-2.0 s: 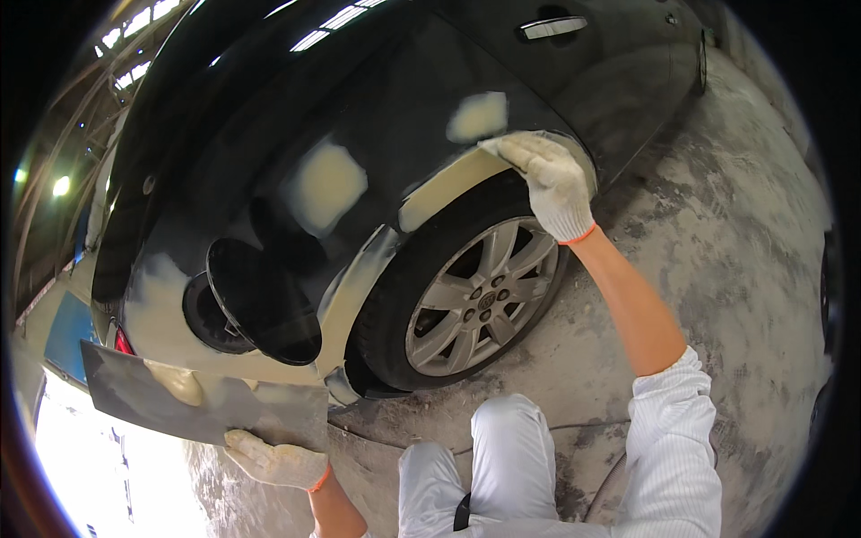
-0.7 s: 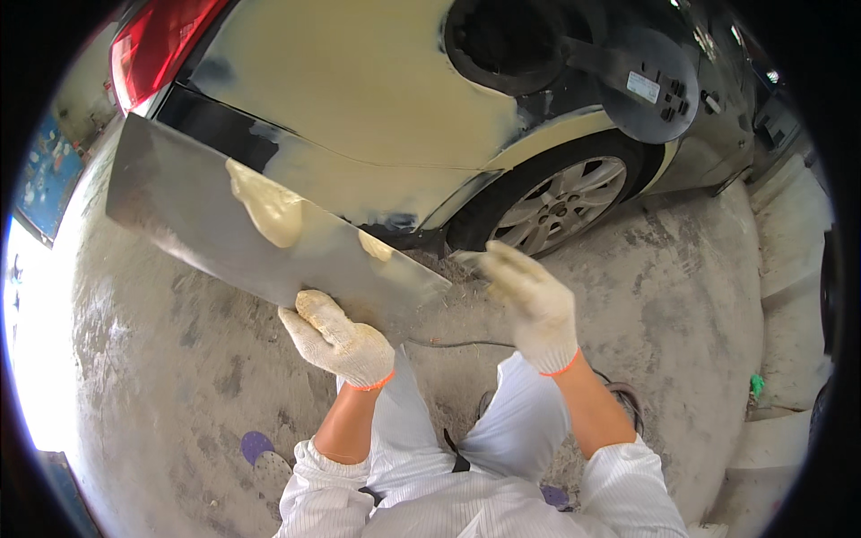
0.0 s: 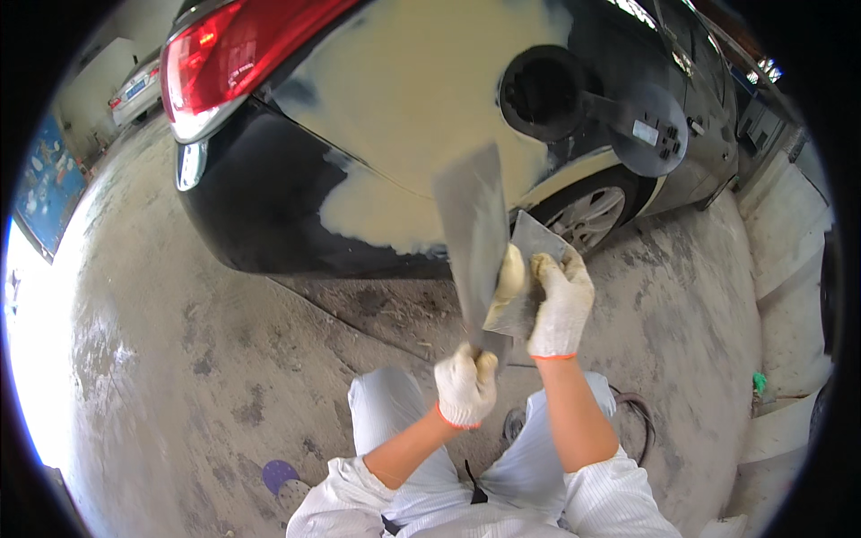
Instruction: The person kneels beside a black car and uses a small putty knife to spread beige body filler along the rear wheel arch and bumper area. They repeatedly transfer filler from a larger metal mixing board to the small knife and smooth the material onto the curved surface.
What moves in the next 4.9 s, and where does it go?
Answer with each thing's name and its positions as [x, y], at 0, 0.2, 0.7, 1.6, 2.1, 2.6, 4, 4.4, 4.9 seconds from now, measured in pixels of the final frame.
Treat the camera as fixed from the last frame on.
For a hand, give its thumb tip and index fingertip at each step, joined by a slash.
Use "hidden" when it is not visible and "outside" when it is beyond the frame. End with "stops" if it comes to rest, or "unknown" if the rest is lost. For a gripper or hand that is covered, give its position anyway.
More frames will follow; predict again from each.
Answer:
large metal mixing board: [475, 245] [463, 290] [327, 243] [276, 270] [246, 310] [242, 309] [287, 292] [296, 285] [305, 283]
small metal putty knife: [527, 273] [564, 240] [470, 322] [430, 246] [418, 276] [490, 237] [544, 192] [538, 191] [523, 188]
left hand: [487, 355]/[477, 350] [460, 362]/[453, 362] [358, 322]/[364, 321] [313, 319]/[324, 315] [285, 345]/[303, 337] [275, 346]/[260, 338] [302, 326]/[301, 315] [310, 319]/[311, 311] [317, 315]/[321, 308]
right hand: [540, 258]/[544, 240] [572, 258]/[578, 229] [483, 327]/[471, 287] [441, 270]/[425, 246] [406, 260]/[376, 250] [507, 221]/[501, 230] [551, 158]/[544, 165] [549, 158]/[541, 165] [537, 156]/[528, 162]

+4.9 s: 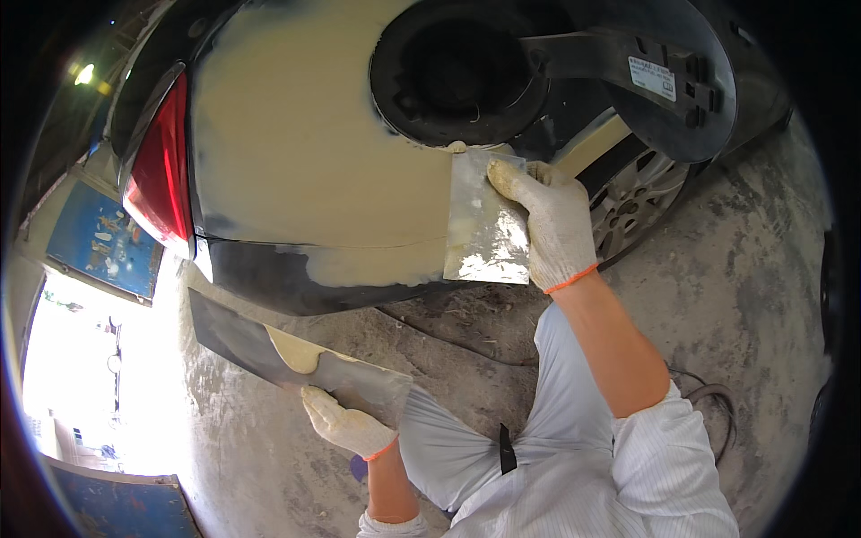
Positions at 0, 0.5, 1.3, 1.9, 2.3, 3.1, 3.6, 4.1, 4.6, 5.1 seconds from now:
large metal mixing board: [296, 363] [297, 350] [284, 336] [268, 338] [288, 340] [311, 331] [309, 329] [313, 325] [296, 324] [300, 336]
small metal putty knife: [488, 218] [470, 218] [404, 286] [514, 246] [542, 207] [533, 194] [523, 189] [493, 240] [471, 289] [522, 233]
left hand: [304, 392]/[319, 375] [304, 387]/[320, 370] [298, 374]/[320, 363] [283, 374]/[300, 355] [298, 378]/[321, 366] [329, 377]/[337, 366] [332, 374]/[341, 363] [336, 366]/[351, 359] [316, 364]/[332, 355] [315, 374]/[328, 363]
right hand: [496, 166]/[493, 174] [487, 168]/[475, 174] [425, 300]/[420, 280] [517, 212]/[523, 232] [551, 158]/[553, 182] [528, 148]/[520, 153] [521, 146]/[504, 149] [503, 201]/[493, 194] [485, 289]/[479, 272] [536, 197]/[536, 208]

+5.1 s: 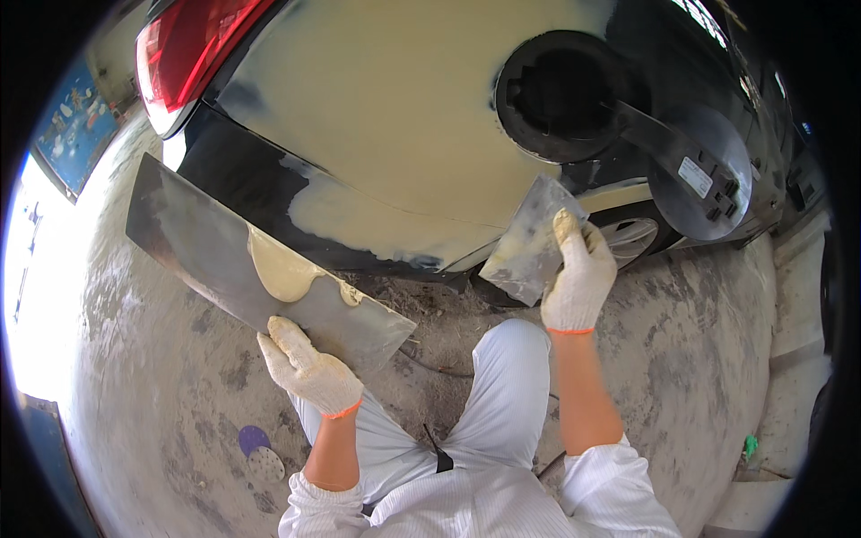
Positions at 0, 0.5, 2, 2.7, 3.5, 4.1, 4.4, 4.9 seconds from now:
large metal mixing board: [262, 269] [268, 269] [244, 267] [245, 270] [218, 276] [187, 261] [114, 201] hidden
small metal putty knife: [534, 242] [567, 223] [510, 224] [504, 206] [479, 155] [411, 285] [327, 271] hidden
left hand: [270, 319]/[283, 311] [276, 320]/[287, 310] [249, 311]/[260, 298] [249, 312]/[261, 299] [231, 327]/[236, 312] [220, 306]/[229, 301] [174, 310]/[170, 318] unknown
right hand: [562, 217]/[553, 226] [588, 185]/[578, 188] [547, 202]/[544, 224] [530, 176]/[517, 174] [526, 135]/[506, 136] [425, 268]/[422, 258] [332, 221]/[331, 220] unknown

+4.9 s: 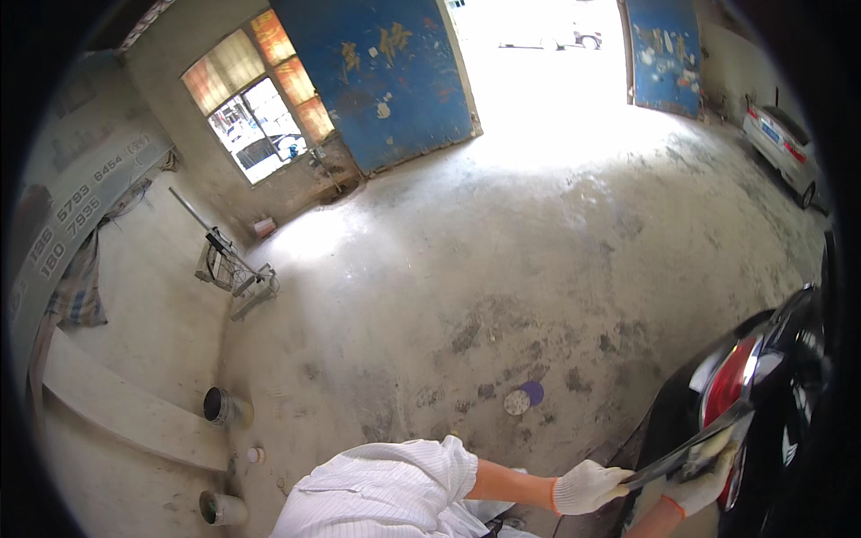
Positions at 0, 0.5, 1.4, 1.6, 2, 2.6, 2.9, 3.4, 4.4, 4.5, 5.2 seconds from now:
large metal mixing board: [693, 447] [635, 386] [374, 480] [353, 370] [284, 392] [262, 389] [254, 400] [284, 437] [148, 509] [147, 503] outside
small metal putty knife: [706, 451] [620, 493] [326, 505] [325, 472] [351, 511] [313, 462] [299, 489] [268, 459] [148, 485] [142, 488] [139, 502]
left hand: [623, 486]/[630, 467] [572, 463]/[573, 451] [351, 451]/[356, 466] [325, 359]/[332, 385] [272, 386]/[263, 378] [254, 388]/[250, 377] [249, 392]/[244, 380] [277, 450]/[264, 444] [148, 503]/[153, 503] [147, 497]/[153, 496] [142, 537]/outside
right hand: [731, 450]/[739, 439] [589, 523]/[631, 491] [342, 517]/[349, 495] [332, 489]/[334, 474] [344, 509]/[370, 520] [296, 491]/[316, 520] [283, 512]/[294, 524] [260, 461]/[278, 495] [135, 491]/[154, 502] [131, 491]/[149, 502] [136, 501]/[141, 504]

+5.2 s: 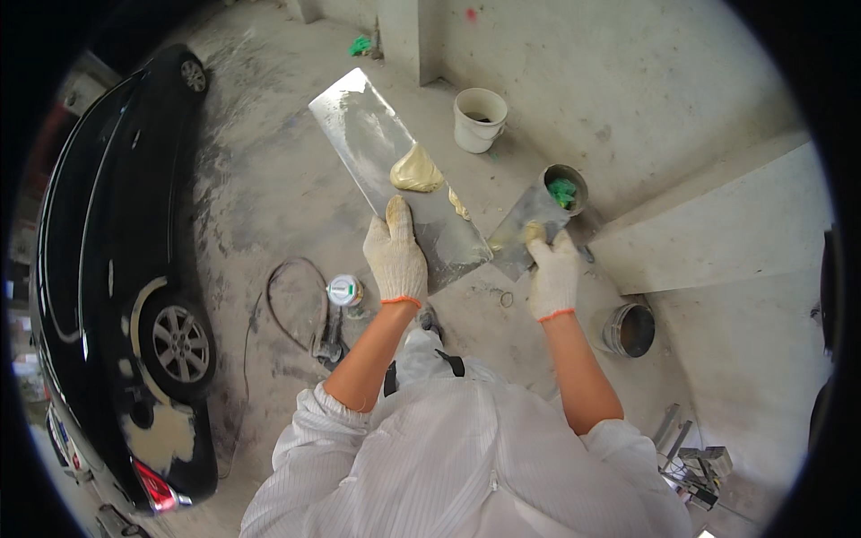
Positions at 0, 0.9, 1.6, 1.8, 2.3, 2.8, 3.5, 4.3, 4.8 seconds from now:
large metal mixing board: [400, 182] [546, 57] [603, 79] [604, 84] [623, 105] [584, 112] [576, 118] [404, 69] [207, 149]
small metal putty knife: [526, 231] [568, 104] [631, 68] [625, 86] [631, 116] [615, 129] [584, 103] [457, 43] [350, 100]
left hand: [395, 198]/[408, 207] [550, 92]/[538, 100] [608, 96]/[595, 106] [611, 102]/[598, 112] [624, 114]/[614, 122] [587, 113]/[579, 124] [571, 117]/[573, 130] [414, 77]/[420, 92] [252, 139]/[248, 152]
right hand: [530, 226]/[525, 228] [573, 100]/[570, 101] [629, 67]/[625, 73] [621, 88]/[621, 99] [632, 125]/[632, 119] [614, 131]/[616, 133] [583, 92]/[577, 97] [472, 56]/[466, 56] [340, 90]/[343, 90]

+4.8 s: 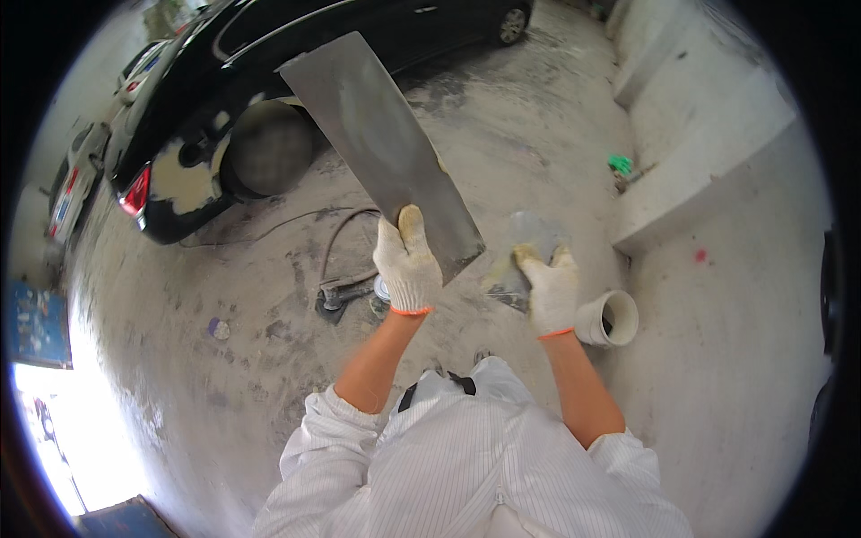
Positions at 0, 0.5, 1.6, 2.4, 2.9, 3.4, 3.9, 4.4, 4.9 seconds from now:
large metal mixing board: [383, 159] [418, 116] [421, 161] [418, 168] [410, 158] [413, 155] [403, 133] [405, 129] [396, 129]
small metal putty knife: [522, 260] [464, 167] [452, 138] [453, 141] [429, 142] [419, 78] [421, 67] [416, 89] [417, 154]
left hand: [415, 208]/[408, 202] [454, 194]/[440, 203] [414, 203]/[409, 216] [412, 205]/[412, 220] [407, 198]/[404, 208] [395, 182]/[394, 193] [385, 169]/[384, 184] [383, 159]/[383, 175] [382, 151]/[385, 174]
right hand: [526, 247]/[532, 243] [460, 142]/[464, 138] [443, 132]/[443, 119] [444, 134]/[444, 122] [423, 132]/[425, 118] [414, 99]/[416, 94] [423, 93]/[416, 83] [421, 109]/[417, 98] [426, 144]/[417, 130]

